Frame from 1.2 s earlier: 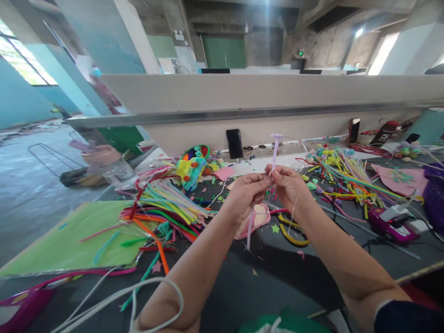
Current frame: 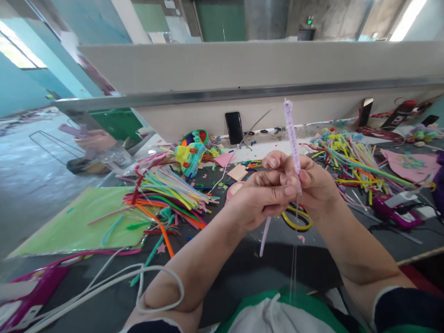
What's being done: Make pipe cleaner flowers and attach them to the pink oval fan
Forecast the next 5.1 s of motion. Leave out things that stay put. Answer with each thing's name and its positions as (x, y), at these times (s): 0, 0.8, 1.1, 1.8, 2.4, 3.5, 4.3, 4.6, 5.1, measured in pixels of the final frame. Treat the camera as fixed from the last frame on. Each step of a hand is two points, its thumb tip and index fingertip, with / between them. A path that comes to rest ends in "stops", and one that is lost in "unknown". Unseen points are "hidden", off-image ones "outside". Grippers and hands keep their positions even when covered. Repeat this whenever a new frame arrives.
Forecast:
lavender pipe cleaner on thin wire stem: (298, 176) (274, 161) (283, 163) (273, 160) (285, 164) (283, 161) (280, 158) (288, 166) (275, 157)
left hand: (302, 190)/(293, 193) (266, 169)/(268, 172) (277, 171)/(275, 176) (273, 167)/(268, 174) (286, 170)/(279, 180) (285, 172)/(283, 179) (284, 167)/(278, 177) (291, 176)/(284, 183) (277, 169)/(268, 181)
right hand: (304, 176)/(296, 183) (267, 161)/(274, 165) (274, 163)/(280, 169) (269, 161)/(276, 164) (283, 165)/(282, 166) (281, 159)/(279, 163) (281, 154)/(281, 160) (292, 160)/(283, 167) (272, 158)/(273, 162)

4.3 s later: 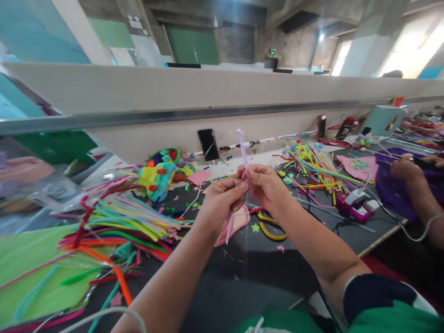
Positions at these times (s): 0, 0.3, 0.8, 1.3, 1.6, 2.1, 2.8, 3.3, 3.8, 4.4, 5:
lavender pipe cleaner on thin wire stem: (246, 176) (252, 183) (242, 175) (248, 181) (240, 174) (247, 177) (246, 178) (244, 176) (246, 176) (241, 178) (247, 179)
left hand: (250, 184)/(246, 193) (255, 192)/(251, 199) (244, 185)/(237, 198) (250, 187)/(247, 195) (242, 183)/(236, 195) (248, 183)/(250, 188) (247, 183)/(248, 191) (246, 181)/(244, 191) (248, 181)/(244, 193) (245, 182)/(242, 193) (247, 186)/(246, 194)
right hand: (245, 173)/(247, 176) (253, 178)/(249, 184) (238, 176)/(241, 179) (245, 175)/(243, 183) (237, 175)/(240, 178) (246, 172)/(246, 177) (245, 173)/(246, 178) (243, 170)/(239, 172) (243, 170)/(248, 174) (244, 171)/(239, 171) (247, 169)/(247, 173)

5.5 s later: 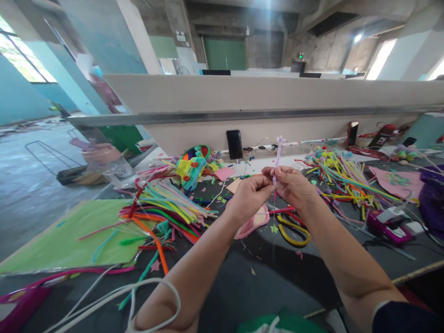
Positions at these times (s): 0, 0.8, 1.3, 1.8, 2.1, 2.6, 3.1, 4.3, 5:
left hand: (279, 186)/(272, 193) (276, 185)/(271, 192) (281, 188)/(281, 196) (282, 183)/(275, 194) (282, 187)/(274, 198) (276, 182)/(272, 189) (268, 186)/(269, 191) (277, 186)/(273, 195) (282, 185)/(275, 194)

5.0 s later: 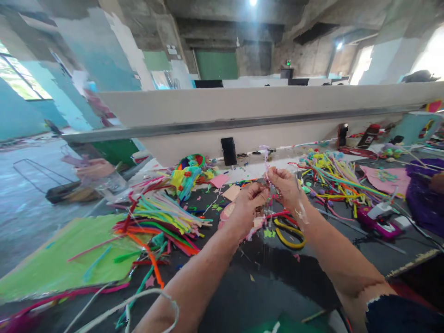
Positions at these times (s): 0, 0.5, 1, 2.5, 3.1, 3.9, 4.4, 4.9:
left hand: (271, 190)/(266, 199) (273, 194)/(270, 201) (259, 193)/(258, 199) (271, 193)/(271, 201) (262, 189)/(263, 196) (267, 188)/(264, 196) (269, 192)/(268, 196) (267, 187)/(264, 195)
right hand: (267, 172)/(268, 177) (274, 176)/(272, 181) (256, 180)/(261, 181) (272, 165)/(270, 175) (260, 181)/(264, 187) (262, 179)/(266, 187) (266, 180)/(268, 186) (262, 178)/(265, 183)

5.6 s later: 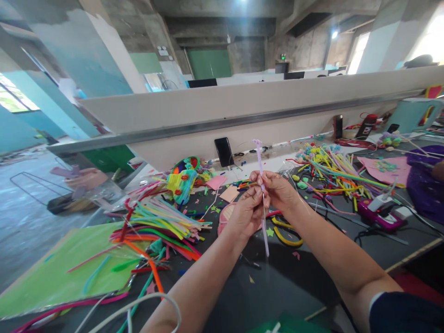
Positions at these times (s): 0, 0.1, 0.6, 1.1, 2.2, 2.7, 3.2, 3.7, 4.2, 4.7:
left hand: (265, 191)/(264, 195) (264, 189)/(263, 194) (259, 187)/(258, 193) (262, 187)/(259, 193) (266, 195)/(265, 200) (264, 191)/(260, 198) (267, 196)/(267, 202) (269, 196)/(272, 199) (265, 192)/(264, 193) (262, 191)/(261, 195)

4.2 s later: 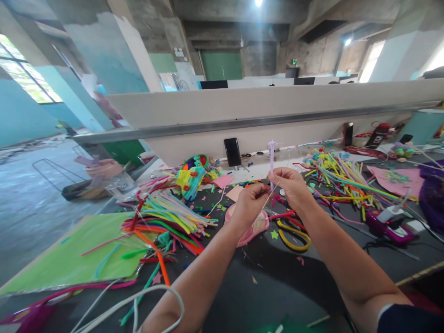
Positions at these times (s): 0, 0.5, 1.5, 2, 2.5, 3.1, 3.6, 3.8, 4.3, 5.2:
lavender pipe cleaner on thin wire stem: (271, 180) (274, 182) (252, 177) (271, 182) (274, 186) (282, 188) (267, 178) (271, 183) (273, 185) (266, 180)
left hand: (275, 194)/(274, 194) (273, 192)/(270, 196) (251, 184)/(251, 190) (265, 194)/(266, 199) (275, 198)/(269, 206) (283, 201)/(283, 205) (263, 191)/(265, 195) (272, 189)/(272, 197) (278, 192)/(275, 199) (259, 192)/(259, 193)
right hand: (269, 176)/(273, 179) (272, 177)/(274, 181) (285, 165)/(284, 165) (268, 185)/(272, 190) (272, 188)/(273, 192) (282, 186)/(280, 191) (263, 180)/(267, 183) (270, 177)/(271, 181) (271, 179)/(264, 184) (260, 182)/(265, 190)

